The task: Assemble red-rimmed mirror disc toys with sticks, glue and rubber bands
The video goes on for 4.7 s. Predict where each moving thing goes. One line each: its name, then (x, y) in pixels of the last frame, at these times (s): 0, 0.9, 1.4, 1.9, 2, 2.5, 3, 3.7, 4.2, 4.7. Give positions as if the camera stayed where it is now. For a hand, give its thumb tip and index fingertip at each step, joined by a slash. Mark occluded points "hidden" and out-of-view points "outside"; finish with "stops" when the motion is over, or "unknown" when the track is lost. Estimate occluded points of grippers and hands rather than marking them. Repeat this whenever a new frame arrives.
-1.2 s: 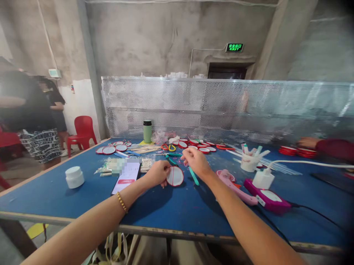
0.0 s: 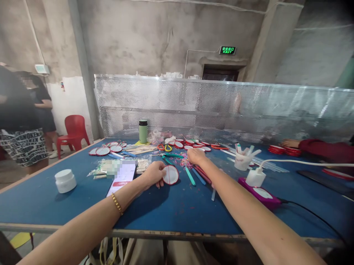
red-rimmed mirror disc: (170, 174) (170, 175) (170, 176) (168, 182) (166, 182) (166, 182) (166, 182) (167, 181) (171, 164) (171, 166)
thin red rubber band: hidden hidden (178, 155) (170, 167) (170, 167) (172, 164) (178, 158) (177, 160) (174, 162) hidden
left hand: (164, 175)/(167, 173) (165, 175)/(167, 173) (163, 173)/(168, 172) (167, 170)/(168, 171) (170, 168)/(169, 170) (169, 167)/(169, 169) (167, 174)/(172, 165) (167, 190)/(170, 176) (171, 173)/(174, 156) (168, 174)/(174, 152)
right hand: (186, 158)/(187, 154) (189, 154)/(190, 151) (180, 157)/(178, 158) (173, 169)/(172, 171) (172, 169)/(171, 170) (176, 161)/(175, 165) (177, 161)/(170, 157) (175, 169)/(173, 157) (171, 169)/(171, 157) (170, 172)/(170, 159)

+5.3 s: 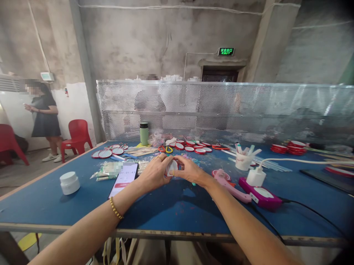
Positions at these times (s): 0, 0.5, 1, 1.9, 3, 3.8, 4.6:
red-rimmed mirror disc: (171, 168) (167, 163) (166, 164) (166, 162) (162, 155) (163, 156) (167, 159)
left hand: (169, 176)/(176, 160) (167, 171)/(167, 155) (167, 172)/(167, 157) (166, 170)/(167, 154) (165, 162)/(158, 150) (164, 163)/(161, 151) (167, 167)/(168, 150)
right hand: (169, 173)/(168, 161) (165, 170)/(168, 173) (166, 167)/(169, 174) (170, 169)/(168, 170) (168, 161)/(168, 163) (168, 164)/(168, 167) (173, 160)/(173, 163)

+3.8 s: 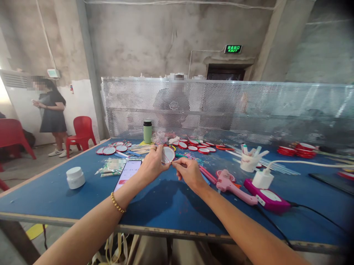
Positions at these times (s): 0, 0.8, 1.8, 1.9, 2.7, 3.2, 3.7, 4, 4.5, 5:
red-rimmed mirror disc: (168, 155) (172, 157) (175, 166) (175, 168) (174, 162) (176, 163) (173, 167) (172, 170) (172, 167) (174, 163)
thin red rubber band: (168, 158) (171, 159) (173, 166) (173, 168) hidden hidden hidden hidden hidden hidden
left hand: (168, 162)/(165, 149) (172, 165)/(173, 149) (168, 163)/(173, 164) (167, 164)/(172, 164) (167, 159)/(170, 161) (166, 161)/(172, 163) (164, 161)/(169, 164) stops
right hand: (172, 162)/(172, 166) (177, 159)/(178, 162) (178, 160)/(177, 159) (180, 159)/(179, 158) (183, 156)/(181, 158) (179, 158)/(176, 160) (175, 165)/(171, 168) (176, 166)/(173, 172) (180, 163)/(177, 166) (177, 159)/(174, 163)

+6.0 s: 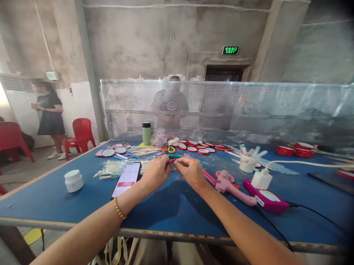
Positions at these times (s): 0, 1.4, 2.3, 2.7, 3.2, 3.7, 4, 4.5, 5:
left hand: (167, 165)/(168, 167) (168, 162)/(173, 165) (173, 164)/(177, 167) (175, 164)/(177, 167) (174, 164)/(178, 167) (169, 160)/(174, 163) (169, 160)/(174, 163) (169, 158)/(176, 162) (167, 156)/(173, 159)
right hand: (174, 162)/(173, 166) (176, 165)/(171, 165) (176, 169)/(175, 174) (177, 171)/(176, 174) (177, 171)/(175, 174) (178, 168)/(176, 172) (180, 170)/(175, 172) (180, 164)/(176, 165) (177, 166)/(174, 169)

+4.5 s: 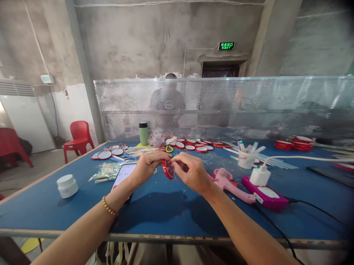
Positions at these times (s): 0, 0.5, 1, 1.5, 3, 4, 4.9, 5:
left hand: (164, 158)/(171, 162) (161, 157)/(168, 159) (160, 159)/(169, 158) (159, 157)/(167, 156) (158, 163)/(160, 167) (160, 166)/(161, 170) (163, 167)/(163, 170) (163, 167)/(164, 170)
right hand: (175, 164)/(171, 165) (172, 166)/(169, 169) (173, 168)/(172, 174) (183, 155)/(180, 157) (192, 161)/(191, 163) (191, 164)/(186, 162) (190, 154)/(187, 154) (190, 155)/(187, 155)

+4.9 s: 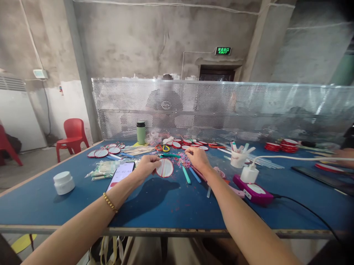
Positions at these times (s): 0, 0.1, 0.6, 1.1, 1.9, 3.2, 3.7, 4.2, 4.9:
red-rimmed mirror disc: (164, 168) (165, 168) (165, 168) (164, 168) (164, 168) (165, 170) (172, 173) (173, 173) (173, 176)
thin pink rubber band: hidden hidden hidden hidden hidden (184, 151) (172, 161) (173, 163) (171, 166)
left hand: (161, 165)/(161, 167) (161, 165)/(162, 168) (162, 165)/(162, 168) (161, 164)/(162, 167) (161, 164)/(162, 167) (163, 165)/(164, 168) (172, 166)/(173, 168) (172, 166)/(173, 169) (171, 169)/(174, 170)
right hand: (186, 153)/(184, 153) (186, 154)/(184, 154) (193, 157)/(194, 156) (189, 160)/(190, 156) (193, 158)/(195, 155) (185, 152)/(183, 153) (173, 162)/(173, 165) (173, 168)/(174, 171) (172, 165)/(173, 169)

